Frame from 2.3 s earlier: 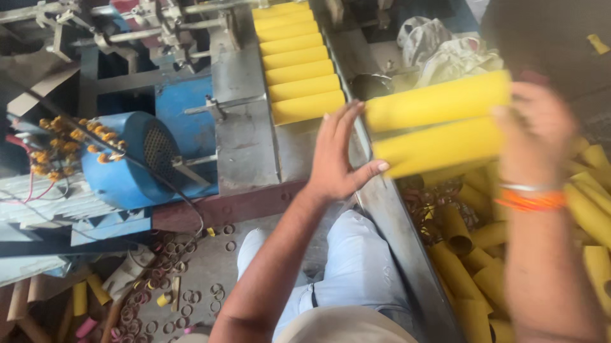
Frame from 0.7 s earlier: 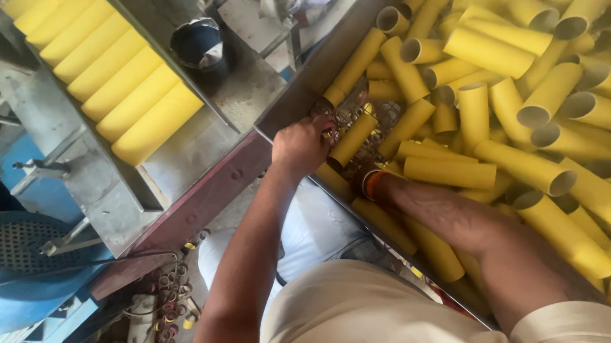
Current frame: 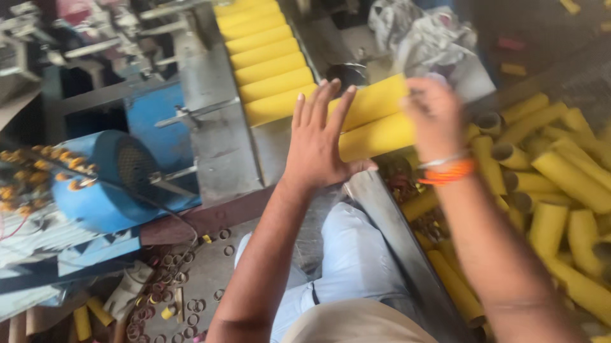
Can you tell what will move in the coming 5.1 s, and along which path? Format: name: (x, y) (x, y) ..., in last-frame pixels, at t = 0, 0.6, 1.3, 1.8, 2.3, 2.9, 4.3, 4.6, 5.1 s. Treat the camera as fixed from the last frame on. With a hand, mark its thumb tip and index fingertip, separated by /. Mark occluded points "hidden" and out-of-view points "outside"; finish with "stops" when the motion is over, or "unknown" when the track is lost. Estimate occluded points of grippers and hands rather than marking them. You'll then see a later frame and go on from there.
pair of yellow cardboard tubes: (374, 118) (293, 135) (282, 107) stops
pair of yellow cardboard tubes: hidden hidden hidden hidden (424, 135) (303, 133) (270, 109) stops
yellow cardboard tube: hidden hidden hidden hidden hidden hidden (432, 188) (407, 156) (293, 150)
yellow cardboard tube: hidden hidden hidden hidden hidden hidden (454, 213) (427, 200) (385, 72)
left hand: (369, 168)/(346, 94) (346, 162)/(356, 126) (422, 211)/(421, 192) (423, 206)/(425, 188) (393, 194)/(367, 131) (317, 168)/(309, 115) (419, 194)/(414, 156) (391, 192)/(385, 134) (294, 157)/(297, 131)
right hand: (404, 104)/(406, 88) (435, 163)/(436, 160) (415, 245)/(412, 237) (429, 234)/(427, 232) (476, 124)/(480, 103) (392, 128)/(393, 126) (466, 183)/(459, 172) (485, 155)/(484, 141) (456, 52)/(448, 40)

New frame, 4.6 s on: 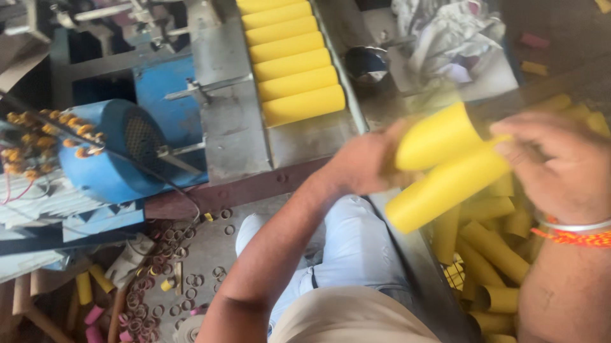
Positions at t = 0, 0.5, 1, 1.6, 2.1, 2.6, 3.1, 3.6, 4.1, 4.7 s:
yellow cardboard tube: (434, 138) (308, 125) (297, 79) stops
yellow cardboard tube: (451, 186) (427, 43) (359, 27) (388, 22) (301, 99) (290, 91) stops
pair of yellow cardboard tubes: hidden hidden hidden hidden hidden (432, 211) (432, 211) (415, 218) (445, 194) (301, 111)
left hand: (410, 175)/(410, 115) (308, 133)/(314, 106) (322, 152)/(319, 117) (349, 164)/(352, 141) (372, 211)/(379, 189) (407, 195)/(410, 187) (424, 185)/(428, 174) (421, 189)/(418, 174) (436, 191)/(430, 148) (319, 138)/(303, 79)
right hand: (515, 144)/(517, 129) (503, 29)/(497, 14) (380, 2)/outside (434, 1)/outside (342, 81)/(342, 75) (453, 155)/(455, 150) (426, 193)/(427, 180) (421, 201)/(415, 188) (453, 175)/(450, 163) (324, 96)/(328, 83)

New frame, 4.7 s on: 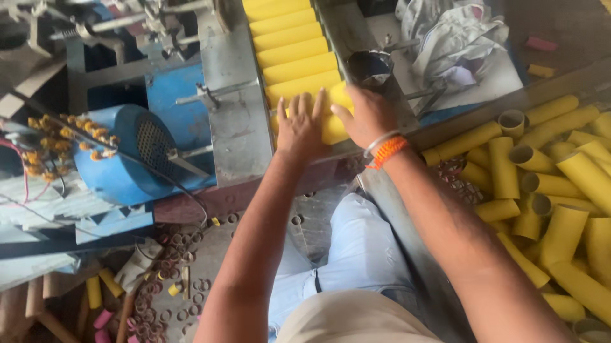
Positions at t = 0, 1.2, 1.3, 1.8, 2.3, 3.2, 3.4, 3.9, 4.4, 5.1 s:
pair of yellow cardboard tubes: (323, 116) (318, 76) (318, 76) (318, 76) (318, 76) (318, 76) (318, 76) hidden hidden hidden
pair of yellow cardboard tubes: hidden (470, 235) (472, 235) (505, 149) (319, 117) (304, 90) stops
pair of yellow cardboard tubes: hidden hidden hidden hidden hidden hidden hidden hidden (478, 156) (324, 116)
left hand: (337, 144)/(321, 86) (434, 202)/(431, 186) (432, 202)/(430, 186) (460, 198)/(457, 129) (313, 138)/(316, 95) (435, 202)/(439, 185) (440, 199)/(445, 184) (450, 197)/(456, 174) (426, 169)/(425, 109) (345, 143)/(337, 104)
right hand: (343, 102)/(347, 90) (485, 214)/(482, 203) (485, 217)/(482, 200) (550, 145)/(571, 116) (354, 103)/(354, 101) (411, 235)/(416, 209) (412, 245)/(408, 221) (420, 238)/(414, 218) (547, 170)/(549, 123) (389, 102)/(389, 86)

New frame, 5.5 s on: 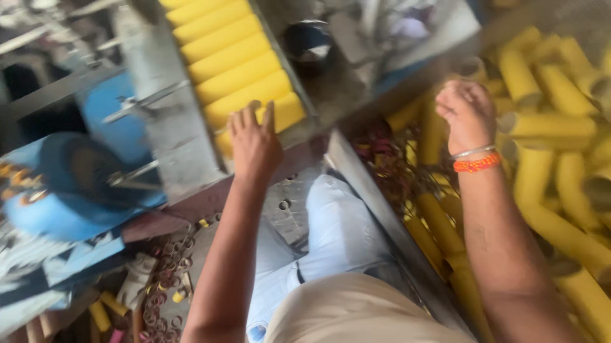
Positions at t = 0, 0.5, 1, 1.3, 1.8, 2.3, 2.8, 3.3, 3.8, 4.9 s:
pair of yellow cardboard tubes: (253, 112) (226, 77) (226, 77) (226, 77) (226, 77) (226, 77) (226, 77) (226, 77) (226, 77) hidden
yellow cardboard tube: hidden hidden hidden hidden (418, 131) (393, 131) (398, 132) (446, 69) (241, 89) (212, 50)
yellow cardboard tube: hidden hidden hidden hidden hidden hidden hidden (467, 151) (288, 105) (224, 72)
left hand: (268, 132)/(273, 100) (396, 146)/(394, 134) (394, 153)/(384, 145) (399, 152)/(389, 144) (398, 150)/(388, 138) (389, 150)/(382, 141) (390, 150)/(382, 143) (393, 138)/(363, 70) (248, 103)/(243, 71) (393, 174)/(395, 157)
right hand: (450, 93)/(454, 90) (407, 135)/(415, 111) (421, 116)/(424, 99) (428, 102)/(439, 81) (437, 147)/(445, 128) (408, 145)/(394, 135) (379, 164)/(376, 155) (465, 84)/(476, 30) (295, 68)/(303, 30) (425, 190)/(420, 175)

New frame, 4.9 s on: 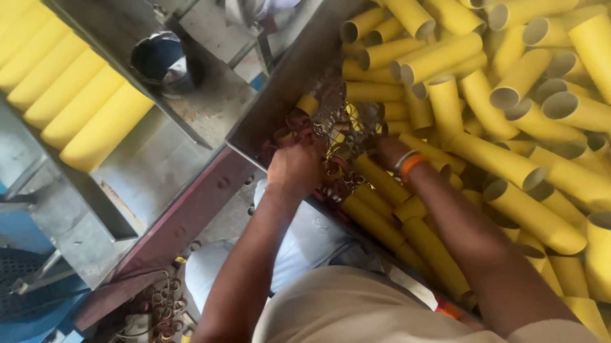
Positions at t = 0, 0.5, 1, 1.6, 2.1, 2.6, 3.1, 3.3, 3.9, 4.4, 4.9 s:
pair of yellow cardboard tubes: hidden hidden (360, 174) (153, 127) (123, 130) (94, 113) (94, 113) (94, 113) (94, 113) (94, 113) hidden
pair of yellow cardboard tubes: hidden hidden hidden hidden hidden hidden (418, 200) (438, 199) (160, 121) (154, 138) (96, 121)
left hand: (321, 163)/(318, 145) (325, 152)/(318, 136) (310, 148)/(298, 116) (166, 161)/(115, 113) (188, 136)/(167, 100) (326, 156)/(320, 141) (330, 149)/(323, 135) (333, 151)/(324, 129) (199, 164)/(114, 114) (177, 159)/(152, 113) (318, 157)/(326, 143)
right hand: (373, 156)/(365, 142) (356, 199)/(347, 196) (365, 153)/(355, 144) (151, 106)/(143, 101) (365, 116)/(361, 109) (375, 179)/(374, 169) (395, 184)/(388, 176) (410, 177)/(401, 170) (177, 78)/(160, 56) (262, 86)/(258, 70) (324, 173)/(316, 154)

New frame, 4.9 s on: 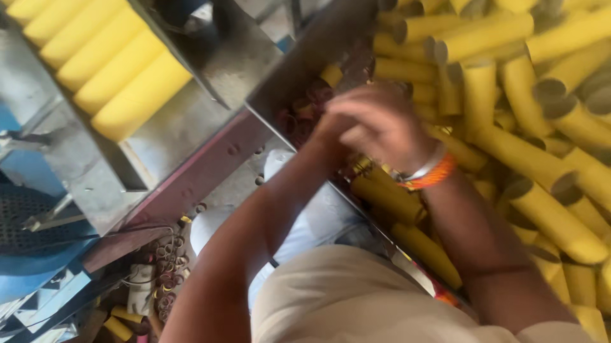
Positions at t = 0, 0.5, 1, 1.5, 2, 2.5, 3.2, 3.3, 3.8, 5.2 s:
pair of yellow cardboard tubes: hidden (393, 193) (409, 205) (400, 118) (145, 106) (135, 104) (111, 81) stops
pair of yellow cardboard tubes: hidden hidden hidden hidden hidden hidden (441, 144) (445, 141) (344, 87) (135, 92)
left hand: (339, 128)/(349, 115) (341, 130)/(343, 118) (344, 128)/(342, 123) (302, 111)/(284, 66) (178, 116)/(124, 62) (180, 109)/(148, 56) (335, 131)/(328, 112) (334, 129)/(329, 109) (329, 154)/(286, 75) (350, 144)/(348, 127)
right hand: (349, 140)/(342, 121) (355, 116)/(348, 119) (382, 182)/(380, 177) (434, 79)/(426, 67) (153, 62)/(154, 58) (382, 88)/(381, 83) (402, 145)/(394, 135) (408, 133)/(403, 125) (412, 44)/(410, 28) (395, 108)/(393, 100)

